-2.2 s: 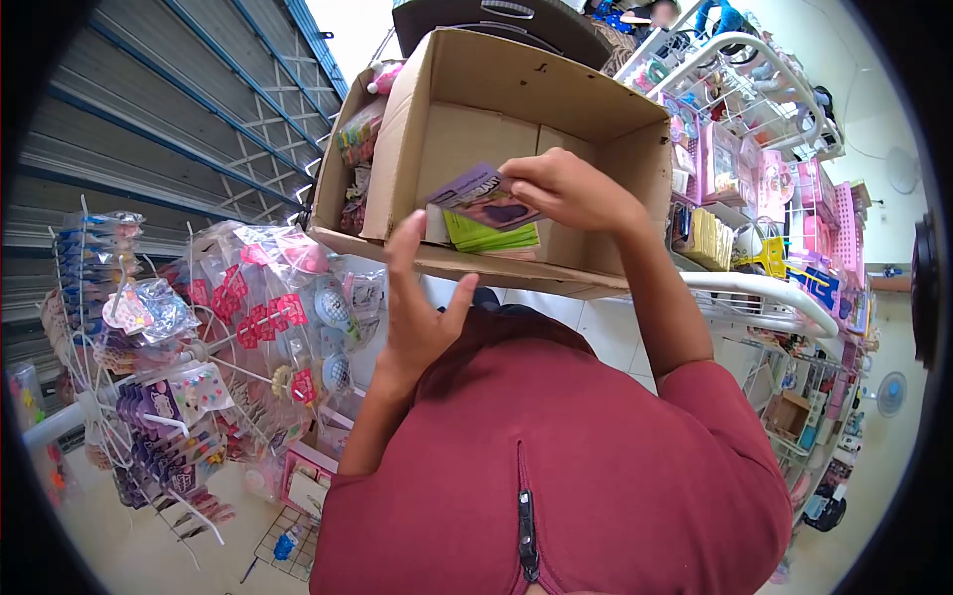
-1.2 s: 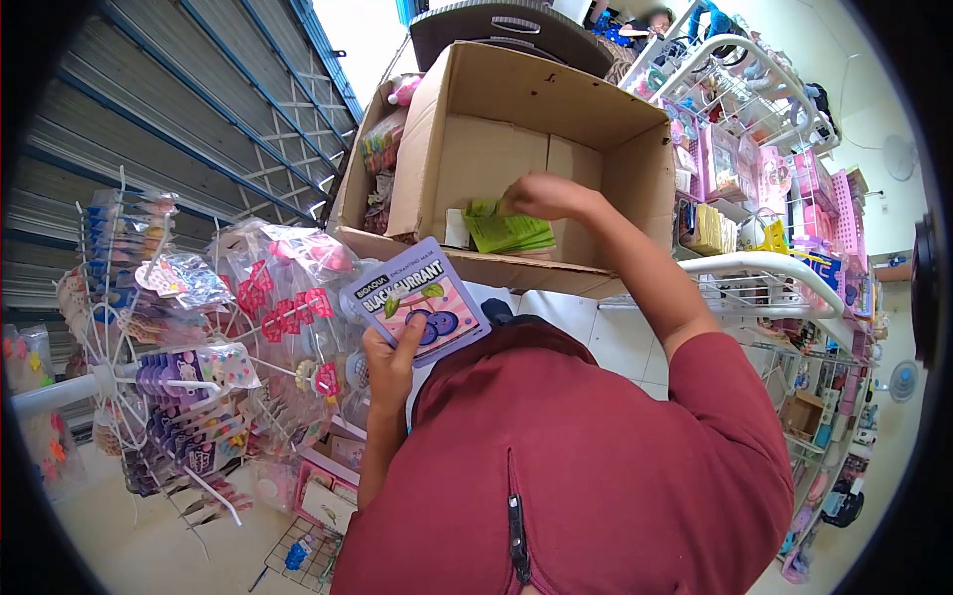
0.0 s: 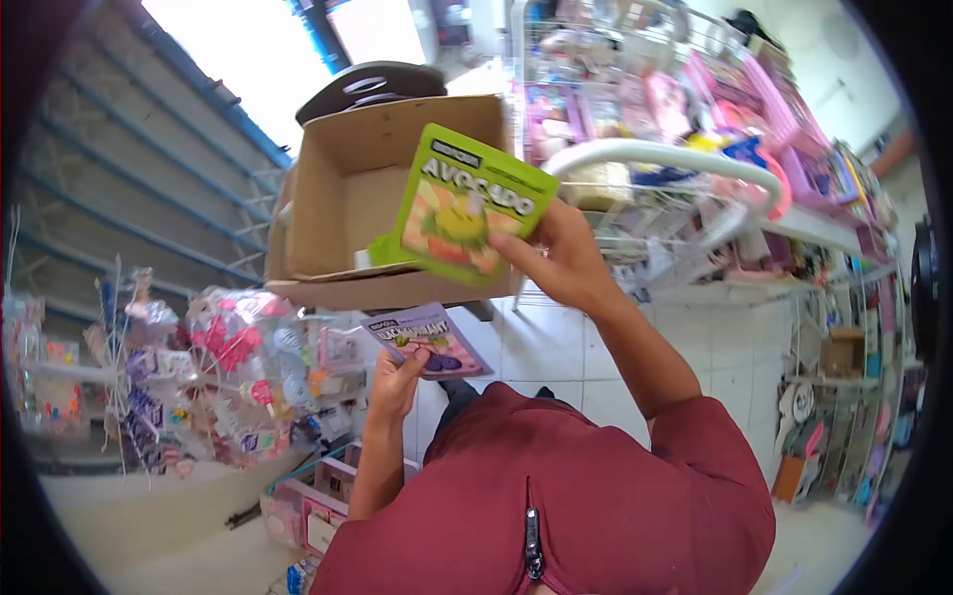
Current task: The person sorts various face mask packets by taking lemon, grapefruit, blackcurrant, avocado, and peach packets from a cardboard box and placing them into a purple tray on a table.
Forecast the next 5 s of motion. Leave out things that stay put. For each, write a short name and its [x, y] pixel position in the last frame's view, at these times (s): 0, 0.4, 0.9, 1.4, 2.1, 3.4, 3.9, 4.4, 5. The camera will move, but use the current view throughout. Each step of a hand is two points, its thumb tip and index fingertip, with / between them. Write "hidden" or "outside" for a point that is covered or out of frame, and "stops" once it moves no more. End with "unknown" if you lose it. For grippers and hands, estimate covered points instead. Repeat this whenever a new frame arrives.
purple blackcurrant mask packet: [427, 344] [675, 342] [779, 312] [850, 177] [840, 180] [840, 180] [840, 180] hidden hidden
green avocado mask packet: [469, 205] [750, 317] [811, 292] [816, 270] [837, 240] [836, 178] stops
left hand: [429, 351]/[432, 330] [675, 346]/[681, 332] [777, 318]/[775, 317] [799, 279]/[794, 283] [824, 257]/[822, 259] [840, 199]/[818, 184] [791, 298]/[780, 294] [577, 457]/[563, 459] [536, 446]/[533, 445]
right hand: [497, 237]/[497, 211] [727, 345]/[726, 316] [803, 322]/[803, 307] [866, 179]/[864, 167] [856, 183]/[857, 171] [870, 228]/[874, 209] [746, 313]/[733, 316] [712, 327]/[712, 335] [564, 359]/[573, 353]

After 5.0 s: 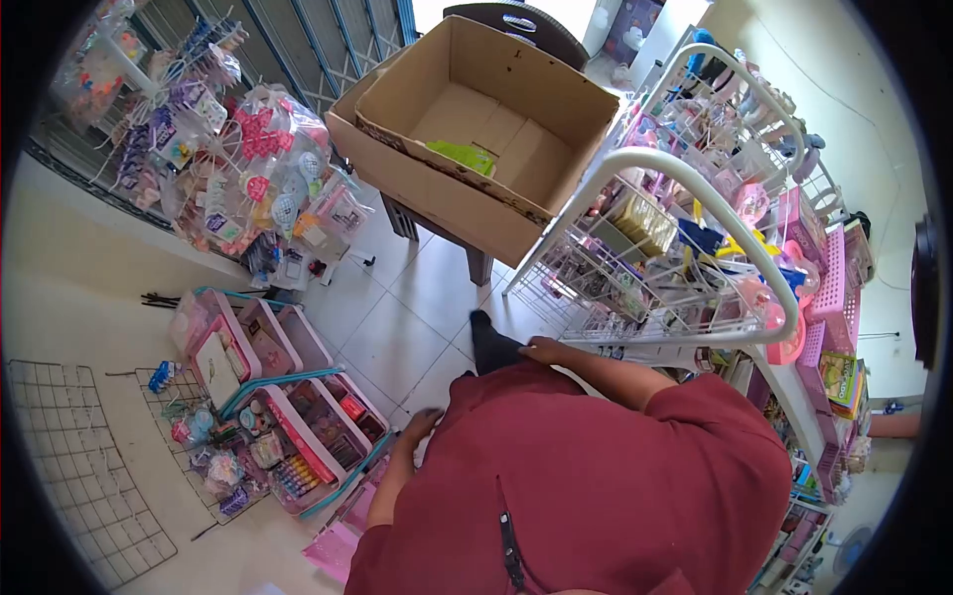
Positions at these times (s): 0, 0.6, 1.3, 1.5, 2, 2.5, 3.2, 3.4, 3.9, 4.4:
green avocado mask packet: [462, 156] [462, 156] [445, 145] [390, 74] [335, 130] [350, 142] [447, 228] [512, 300] [620, 502] [713, 464]
green avocado mask packet: hidden hidden hidden [428, 90] [451, 167] [435, 131] [480, 174] [579, 286] [654, 519] [759, 464]
left hand: [440, 408]/[438, 408] [388, 142]/[404, 122] [388, 151]/[399, 119] [374, 121]/[347, 88] [328, 135]/[333, 127] [341, 149]/[352, 140] [439, 231]/[454, 221] [508, 302]/[522, 296] [616, 501]/[625, 495] [716, 463]/[715, 460]
right hand: [517, 353]/[527, 355] [383, 88]/[372, 88] [464, 128]/[464, 128] [421, 68]/[414, 74] [447, 189]/[441, 149] [445, 119]/[454, 130] [500, 207]/[496, 204] [584, 331]/[598, 311] [645, 528]/[655, 508] [751, 475]/[758, 459]

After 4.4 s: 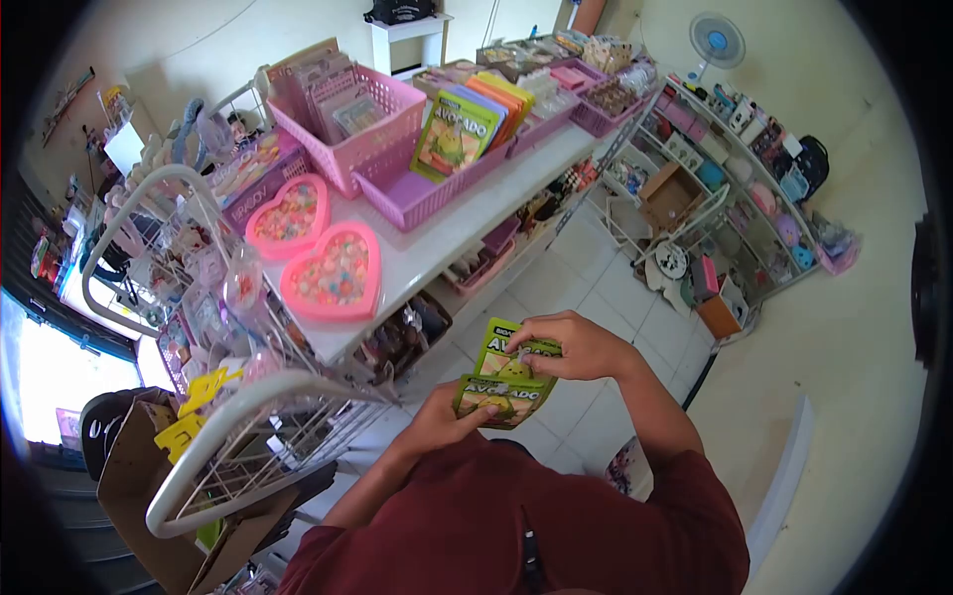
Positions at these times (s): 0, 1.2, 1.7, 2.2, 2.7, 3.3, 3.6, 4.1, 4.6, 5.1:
green avocado mask packet: [502, 400] [496, 235] [447, 118] [436, 148] [456, 159] [439, 138] stops
green avocado mask packet: [517, 351] [419, 138] [419, 138] [419, 138] hidden hidden hidden hidden hidden hidden
left hand: [494, 409]/[497, 395] [493, 242]/[494, 236] [433, 223]/[392, 185] [468, 230]/[445, 184] [466, 229]/[441, 185] [469, 243]/[459, 209] [461, 371]/[456, 372] [475, 538]/[484, 534] [467, 572]/[474, 568] outside
right hand: [529, 364]/[510, 348] [486, 139]/[469, 119] [466, 102]/[454, 94] [446, 137]/[437, 123] [427, 177]/[411, 177] [548, 217]/[519, 208] [490, 352]/[485, 360] [522, 359]/[521, 357] [407, 477]/[405, 464] [317, 559]/[315, 551]

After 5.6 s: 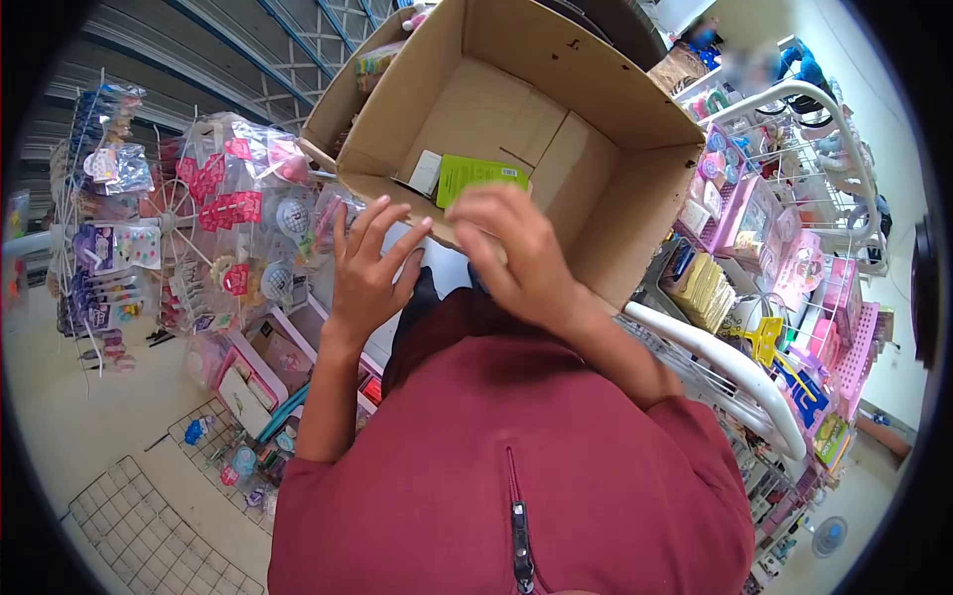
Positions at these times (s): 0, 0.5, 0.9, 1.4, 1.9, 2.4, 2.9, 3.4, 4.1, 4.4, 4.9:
green avocado mask packet: [481, 180] [472, 192] [467, 126] [287, 216] [318, 240] [452, 351] [650, 518] [715, 490] [759, 488] [764, 490] [831, 481]
green avocado mask packet: hidden hidden [439, 186] [483, 187] [467, 143] [483, 312] [676, 521] [787, 496] [836, 443] [835, 455] [840, 456]
left hand: [412, 252]/[426, 222] [399, 256]/[416, 232] [390, 250]/[390, 223] [292, 233]/[286, 209] [320, 254]/[322, 227] [446, 354]/[463, 338] [638, 513]/[648, 509] [706, 487]/[710, 484] [752, 487]/[755, 485] [757, 490]/[759, 488] [791, 468]/[804, 444]
right hand: [455, 241]/[457, 219] [488, 209]/[485, 198] [506, 134]/[497, 131] [496, 222]/[494, 194] [484, 158]/[484, 162] [513, 371]/[521, 340] [670, 539]/[688, 523] [783, 510]/[791, 500] [839, 448]/[843, 439] [838, 457]/[847, 452] [829, 489]/[837, 479]

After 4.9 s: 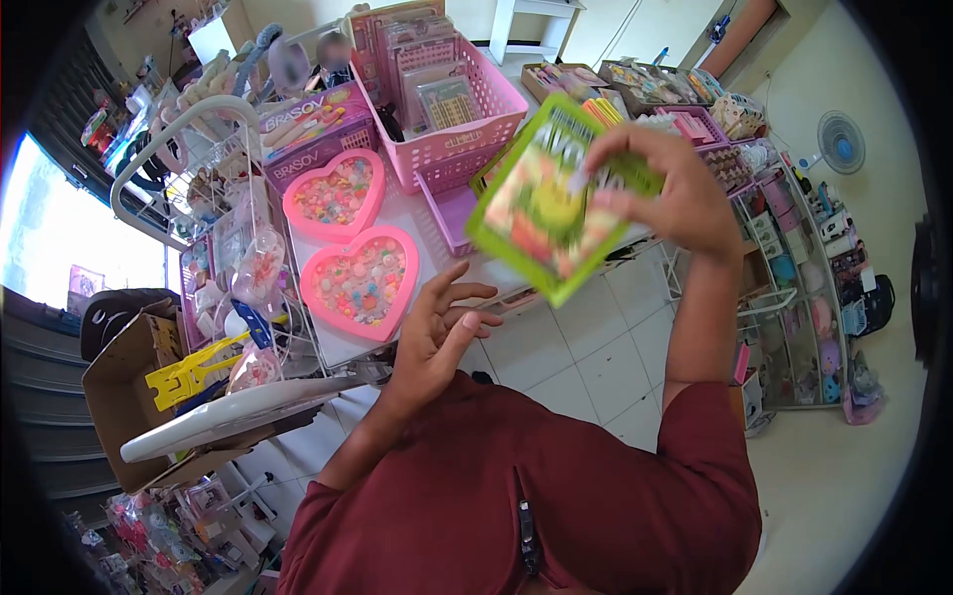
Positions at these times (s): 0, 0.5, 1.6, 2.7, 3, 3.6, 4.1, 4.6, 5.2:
green avocado mask packet: [560, 199] [514, 162] [502, 186] stops
green avocado mask packet: [179, 438] [179, 438] [179, 438] [179, 438] [179, 438] [180, 440] [117, 453] [140, 508] [144, 515]
pink peach mask packet: hidden hidden hidden hidden hidden hidden [123, 477] [183, 438] [180, 438]
left hand: [475, 316]/[460, 263] [506, 314]/[508, 261] [486, 397]/[487, 372] [275, 538]/[270, 533] [168, 503]/[146, 494] [165, 494]/[145, 481] [140, 503]/[120, 491] [145, 519]/[145, 512] [150, 525]/[150, 519]
right hand: [603, 199]/[589, 165] [531, 158]/[529, 138] [513, 384]/[498, 387] [152, 517]/[143, 512] [142, 441]/[135, 426] [192, 444]/[183, 435] [116, 446]/[120, 446] [189, 447]/[182, 430] [184, 446]/[183, 440]

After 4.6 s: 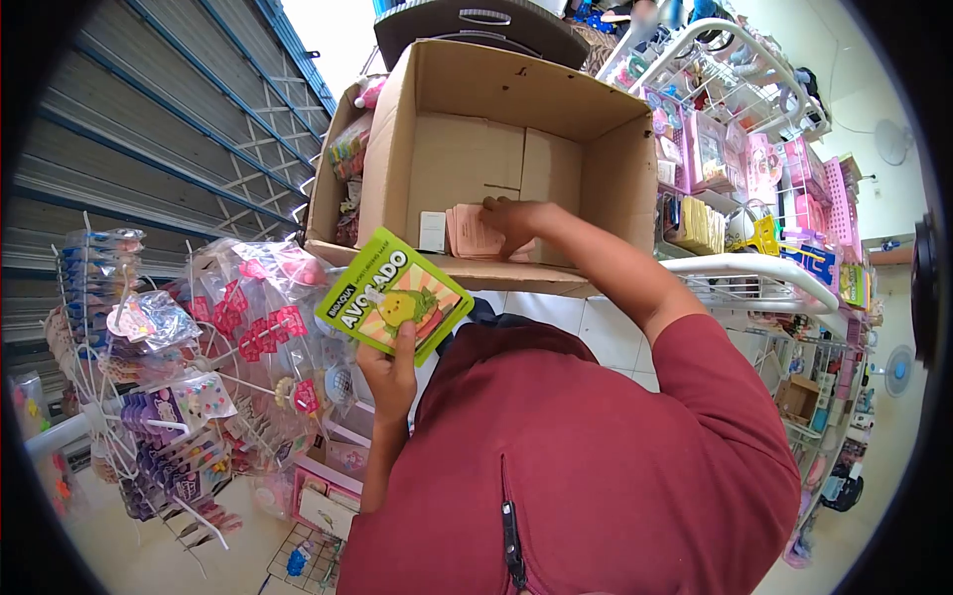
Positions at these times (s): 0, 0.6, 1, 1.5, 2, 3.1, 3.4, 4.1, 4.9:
green avocado mask packet: [395, 297] [383, 315] [416, 337] [581, 361] [761, 412] [861, 310] [852, 281] stops
pink peach mask packet: [479, 231] [483, 229] [476, 190] [645, 332] [778, 410] [819, 350] [818, 345] [832, 335] [848, 285]
left hand: [406, 324]/[405, 309] [393, 336]/[392, 323] [412, 358]/[418, 345] [570, 377]/[577, 366] [753, 410]/[747, 410] [817, 356]/[816, 353] [816, 352]/[816, 350] [828, 343]/[829, 343] [841, 326]/[851, 313]
right hand: [497, 249]/[488, 221] [490, 242]/[484, 233] [501, 166]/[489, 165] [651, 362]/[653, 332] [781, 441]/[793, 424] [877, 323]/[881, 315] [868, 289]/[871, 282] [857, 331]/[862, 316] [852, 283]/[856, 274]

